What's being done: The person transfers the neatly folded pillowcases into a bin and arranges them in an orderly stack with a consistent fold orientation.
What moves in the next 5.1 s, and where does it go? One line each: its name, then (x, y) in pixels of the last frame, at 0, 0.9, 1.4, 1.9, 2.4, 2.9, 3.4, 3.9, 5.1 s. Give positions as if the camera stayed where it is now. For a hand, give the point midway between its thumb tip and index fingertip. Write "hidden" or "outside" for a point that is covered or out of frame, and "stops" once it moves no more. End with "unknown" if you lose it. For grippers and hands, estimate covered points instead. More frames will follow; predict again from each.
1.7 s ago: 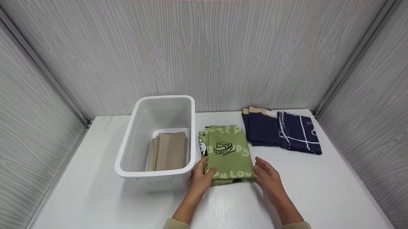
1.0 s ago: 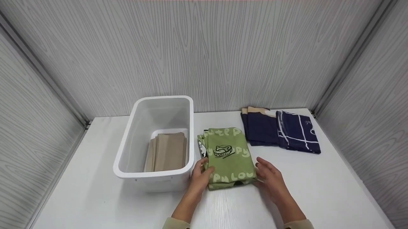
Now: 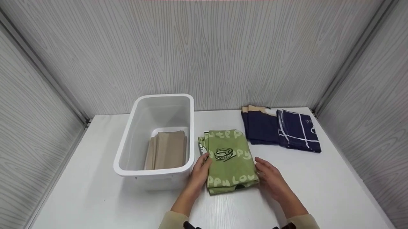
green folded pillowcase with lettering: (229, 160) (231, 166) (231, 165) (231, 165) (232, 165) (231, 165) (231, 165) (232, 166) (238, 163)
left hand: (206, 152) (207, 149) (207, 146) (208, 146) (214, 154) (211, 154) (211, 158) (211, 157) (216, 153)
right hand: (253, 158) (253, 156) (250, 151) (249, 151) (247, 154) (246, 157) (246, 157) (247, 158) (254, 155)

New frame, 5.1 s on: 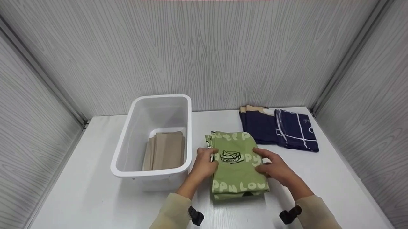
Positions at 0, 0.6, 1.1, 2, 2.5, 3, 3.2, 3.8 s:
green folded pillowcase with lettering: (236, 163) (239, 159) (241, 155) (241, 149) (241, 146) (240, 143) (239, 141) (237, 138)
left hand: (214, 153) (216, 149) (218, 144) (217, 138) (218, 135) (217, 132) (215, 130) (213, 127)
right hand: (252, 155) (255, 152) (257, 149) (257, 143) (257, 140) (257, 137) (256, 136) (254, 132)

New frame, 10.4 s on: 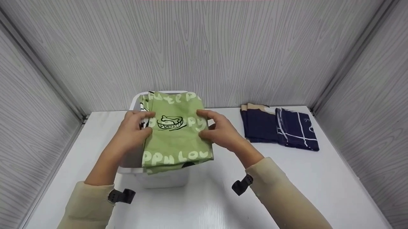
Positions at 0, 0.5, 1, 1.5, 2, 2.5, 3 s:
green folded pillowcase with lettering: (175, 130) (171, 129) (166, 128) (163, 127) (159, 126) (157, 126) (156, 127)
left hand: (150, 118) (145, 117) (141, 116) (139, 115) (136, 114) stops
right hand: (196, 120) (192, 120) (188, 120) (185, 119) (182, 120) (179, 120) (179, 120)

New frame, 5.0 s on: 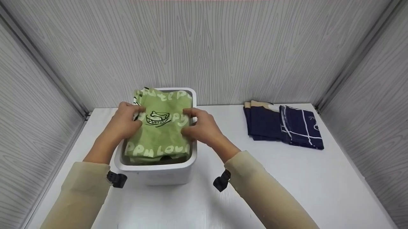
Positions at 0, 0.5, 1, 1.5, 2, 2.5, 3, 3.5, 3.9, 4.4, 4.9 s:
green folded pillowcase with lettering: (159, 125) (159, 125) (160, 125) (158, 128) (165, 141) stops
left hand: (139, 112) (140, 112) (140, 112) (140, 115) (143, 116) (168, 119) (214, 129) (242, 141) (247, 143) (251, 142) (254, 142)
right hand: (181, 118) (182, 118) (182, 117) (183, 116) (192, 114) (211, 118) (234, 124) (255, 130) (262, 132) (268, 136) (266, 136)

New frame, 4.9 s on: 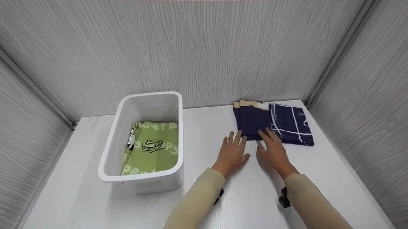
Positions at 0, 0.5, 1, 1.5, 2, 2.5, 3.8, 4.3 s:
navy and tan folded pillowcase: (252, 120) (252, 120) (253, 120) (252, 122) (249, 126) (248, 128) (245, 137) (244, 138)
left hand: (243, 142) (245, 137) (250, 138) (248, 142) (245, 148) (244, 151) unknown
right hand: (256, 135) (254, 134) (254, 135) (252, 138) (250, 143) (249, 145) (246, 155) (245, 157)

